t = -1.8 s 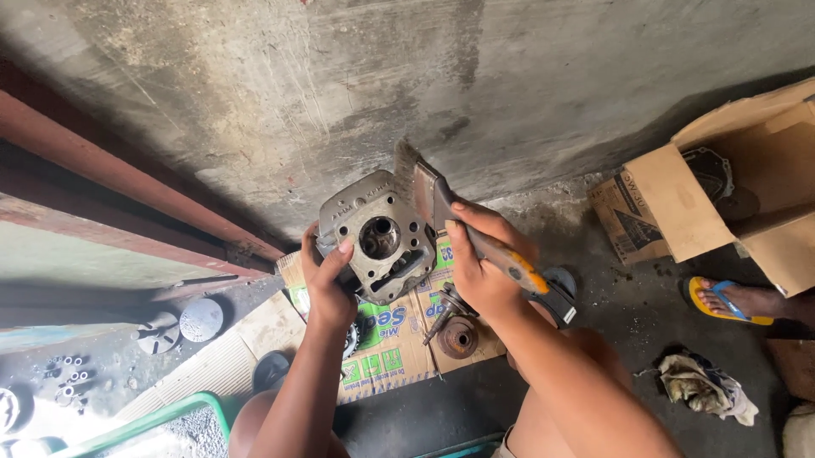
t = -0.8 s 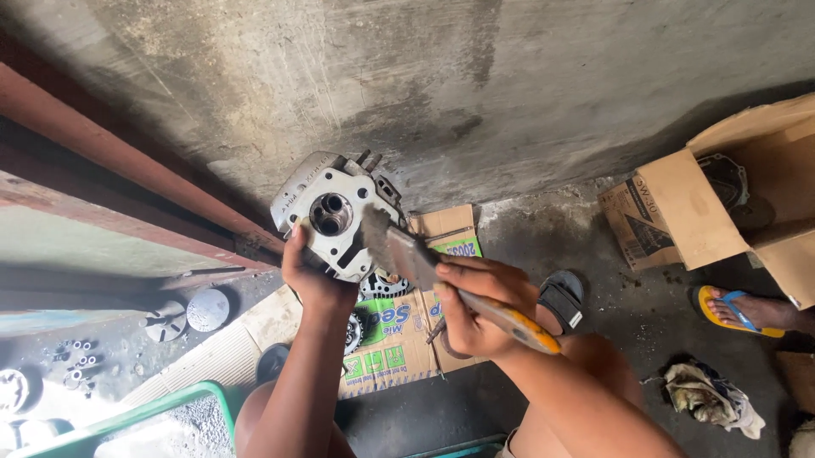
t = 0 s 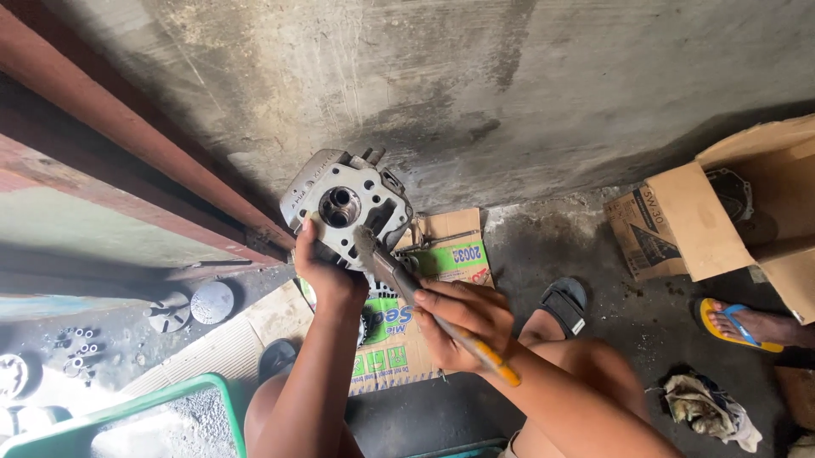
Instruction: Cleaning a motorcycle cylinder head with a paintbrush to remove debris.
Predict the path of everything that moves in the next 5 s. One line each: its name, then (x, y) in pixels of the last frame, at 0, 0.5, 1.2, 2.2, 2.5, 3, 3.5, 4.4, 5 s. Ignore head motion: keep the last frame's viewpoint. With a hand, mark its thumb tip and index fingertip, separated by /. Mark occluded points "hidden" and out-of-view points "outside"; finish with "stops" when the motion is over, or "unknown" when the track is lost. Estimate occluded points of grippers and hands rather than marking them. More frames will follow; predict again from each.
grey metal motorcycle cylinder head: (345, 209) (355, 213) (368, 213) (374, 215) (379, 216) (393, 226) (395, 229) (394, 228) (378, 219)
wide paintbrush with worn orange handle: (420, 296) (476, 243) (429, 272) (458, 254) (433, 268) (474, 233) (458, 243) (444, 243) (458, 255)
left hand: (305, 196)/(325, 193) (316, 202)/(339, 197) (336, 205)/(349, 203) (344, 213)/(325, 211) (350, 214)/(330, 211) (367, 224)/(341, 211) (374, 227)/(352, 214) (370, 225)/(349, 222) (348, 198)/(365, 199)
right hand: (424, 307)/(413, 297) (470, 255)/(474, 241) (432, 288)/(427, 276) (450, 260)/(452, 251) (429, 279)/(425, 272) (468, 240)/(473, 227) (451, 249)/(447, 237) (443, 244)/(440, 239) (455, 259)/(450, 251)

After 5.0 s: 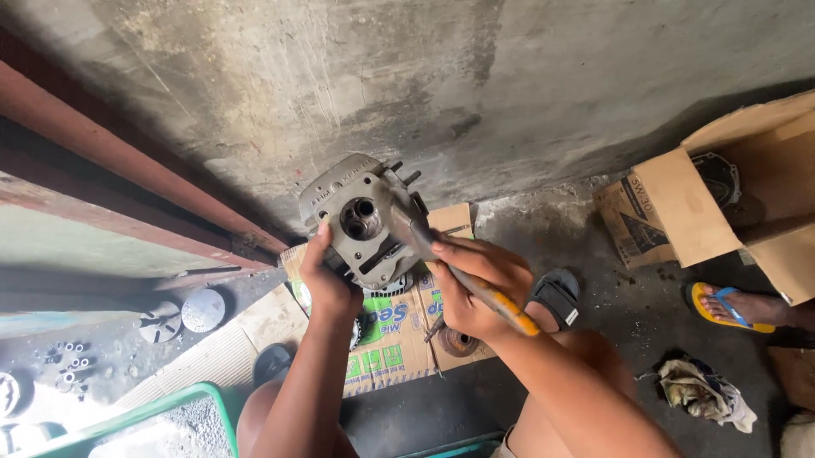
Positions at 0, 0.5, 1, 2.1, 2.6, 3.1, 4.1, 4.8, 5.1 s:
grey metal motorcycle cylinder head: (360, 220) (356, 215) (333, 214) (336, 225) (348, 230) (349, 237) (352, 236) (372, 236) (392, 248)
wide paintbrush with worn orange handle: (439, 254) (463, 238) (451, 263) (464, 286) (505, 232) (506, 259) (515, 234) (526, 225) (511, 212)
left hand: (327, 201)/(348, 201) (317, 206)/(342, 204) (287, 212)/(323, 191) (281, 229)/(324, 197) (292, 219)/(333, 195) (306, 227)/(340, 206) (310, 226)/(339, 203) (339, 226)/(354, 199) (363, 236)/(342, 207)
right hand: (437, 258)/(432, 251) (454, 247)/(452, 236) (444, 273)/(444, 261) (475, 293)/(475, 270) (506, 233)/(507, 224) (509, 261)/(505, 251) (506, 223)/(500, 226) (540, 211)/(527, 211) (516, 213)/(514, 205)

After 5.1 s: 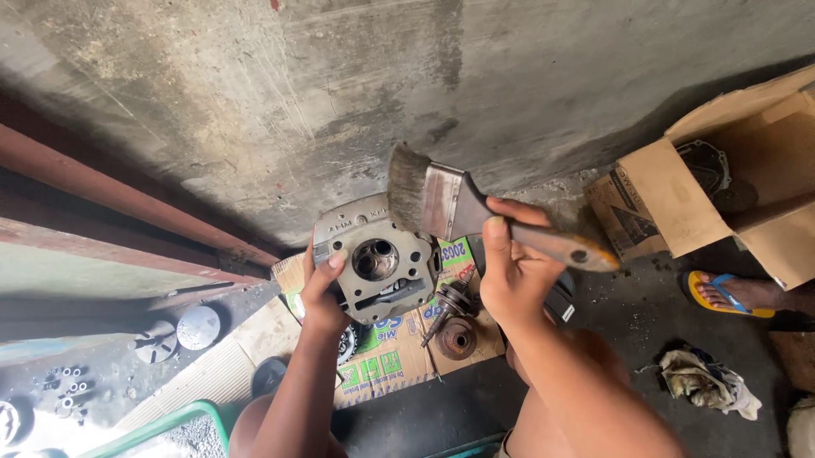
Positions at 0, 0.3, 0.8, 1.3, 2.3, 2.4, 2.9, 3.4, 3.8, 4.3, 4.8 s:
grey metal motorcycle cylinder head: (376, 258) (369, 253) (347, 255) (347, 259) (367, 301) (367, 302) (374, 291) (406, 298) (408, 299) (396, 308) (348, 282)
wide paintbrush with worn orange handle: (486, 216) (486, 226) (466, 212) (429, 219) (416, 242) (406, 247) (409, 238) (423, 249) (421, 248) (407, 261) (489, 220)
left hand: (344, 248)/(324, 219) (339, 243)/(340, 216) (294, 249)/(327, 226) (289, 249)/(331, 231) (298, 274)/(347, 251) (298, 273)/(346, 253) (320, 254)/(361, 248) (359, 261)/(396, 258) (370, 276)/(392, 264) (366, 292)/(388, 278) (286, 280)/(326, 246)
right hand: (491, 217)/(489, 210) (472, 224)/(476, 217) (459, 201)/(453, 206) (421, 223)/(412, 219) (419, 252)/(422, 257) (416, 260)/(425, 260) (419, 263)/(423, 242) (431, 266)/(443, 255) (431, 265)/(442, 250) (415, 273)/(426, 257) (497, 217)/(490, 165)

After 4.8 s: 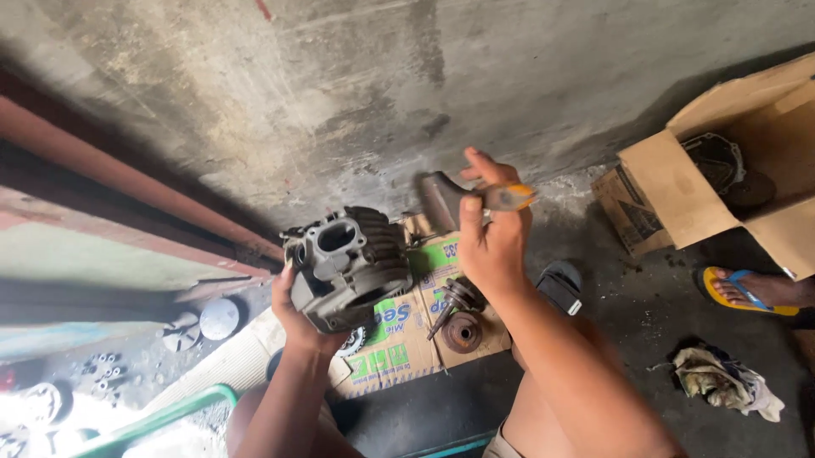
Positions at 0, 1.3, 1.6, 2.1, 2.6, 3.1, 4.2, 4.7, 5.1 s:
grey metal motorcycle cylinder head: (348, 267) (334, 278) (333, 285) (320, 295) (337, 284) (348, 281) (340, 282) stops
wide paintbrush with worn orange handle: (469, 201) (449, 209) (402, 247) (411, 239) (435, 238) (425, 233) (419, 218) (417, 218) (422, 210)
left hand: (289, 263)/(328, 234) (275, 285)/(312, 253) (282, 290)/(316, 257) (265, 305)/(300, 271) (296, 291)/(320, 260) (317, 289)/(342, 270) (302, 288)/(328, 261) (288, 287)/(319, 252) (293, 293)/(322, 262)
right hand: (473, 197)/(468, 150) (446, 199)/(432, 188) (395, 248)/(389, 233) (434, 226)/(424, 226) (439, 245)/(437, 239) (444, 226)/(437, 224) (422, 223)/(418, 217) (423, 219)/(421, 215) (439, 206)/(430, 206)

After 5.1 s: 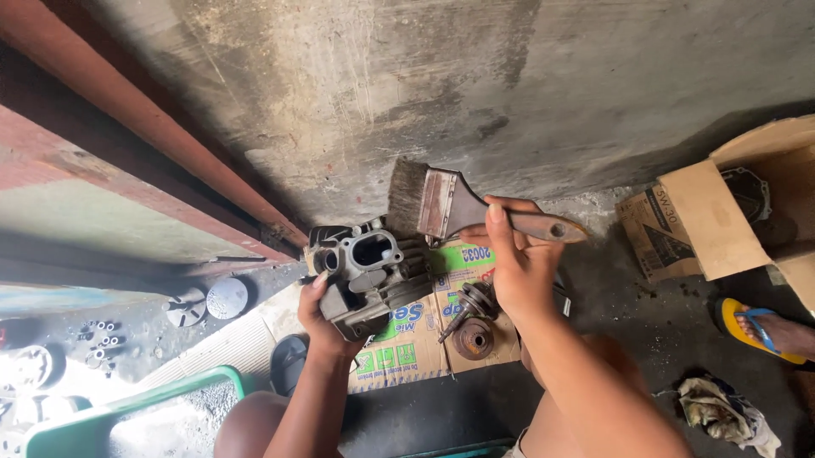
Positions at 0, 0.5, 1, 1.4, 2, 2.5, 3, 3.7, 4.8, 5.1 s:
grey metal motorcycle cylinder head: (371, 272) (373, 274) (370, 271) (370, 273) (374, 269) (375, 272) (382, 276) (389, 270) (388, 267) (371, 261)
wide paintbrush with worn orange handle: (476, 211) (472, 221) (481, 210) (470, 225) (484, 214) (490, 219) (457, 250) (476, 244) (481, 235) (458, 263)
left hand: (323, 279)/(352, 251) (329, 275)/(357, 246) (326, 276)/(354, 249) (324, 272)/(353, 245) (330, 273)/(356, 245) (334, 275)/(362, 247) (344, 283)/(366, 263) (356, 271)/(382, 254) (352, 266)/(379, 247) (339, 260)/(366, 237)
right hand: (497, 210)/(484, 208) (481, 222)/(473, 217) (494, 208)/(483, 211) (478, 225)/(470, 220) (491, 215)/(485, 215) (520, 225)/(511, 217) (465, 257)/(463, 245) (477, 253)/(485, 235) (489, 244)/(486, 240) (470, 273)/(465, 263)

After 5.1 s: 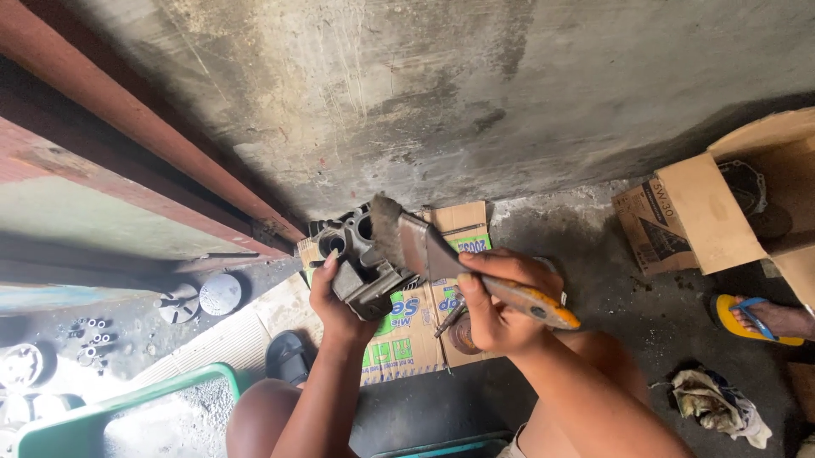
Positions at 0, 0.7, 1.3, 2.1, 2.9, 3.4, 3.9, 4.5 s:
grey metal motorcycle cylinder head: (367, 258) (354, 255) (354, 254) (354, 250) (353, 249) (347, 250) (344, 250) (351, 248)
wide paintbrush with worn orange handle: (456, 262) (425, 282) (416, 291) (422, 292) (440, 272) (450, 262) (435, 283) (466, 255)
left hand: (334, 257)/(362, 234) (325, 264)/(346, 242) (324, 259)/(351, 236) (326, 259)/(345, 238) (318, 255)/(339, 236) (309, 249)/(339, 222) (309, 256)/(337, 230) (295, 247)/(328, 221)
right hand: (468, 272)/(463, 262) (438, 297)/(432, 282) (428, 310)/(431, 294) (436, 306)/(427, 289) (446, 288)/(443, 274) (453, 276)/(452, 262) (446, 298)/(440, 285) (470, 261)/(468, 251)

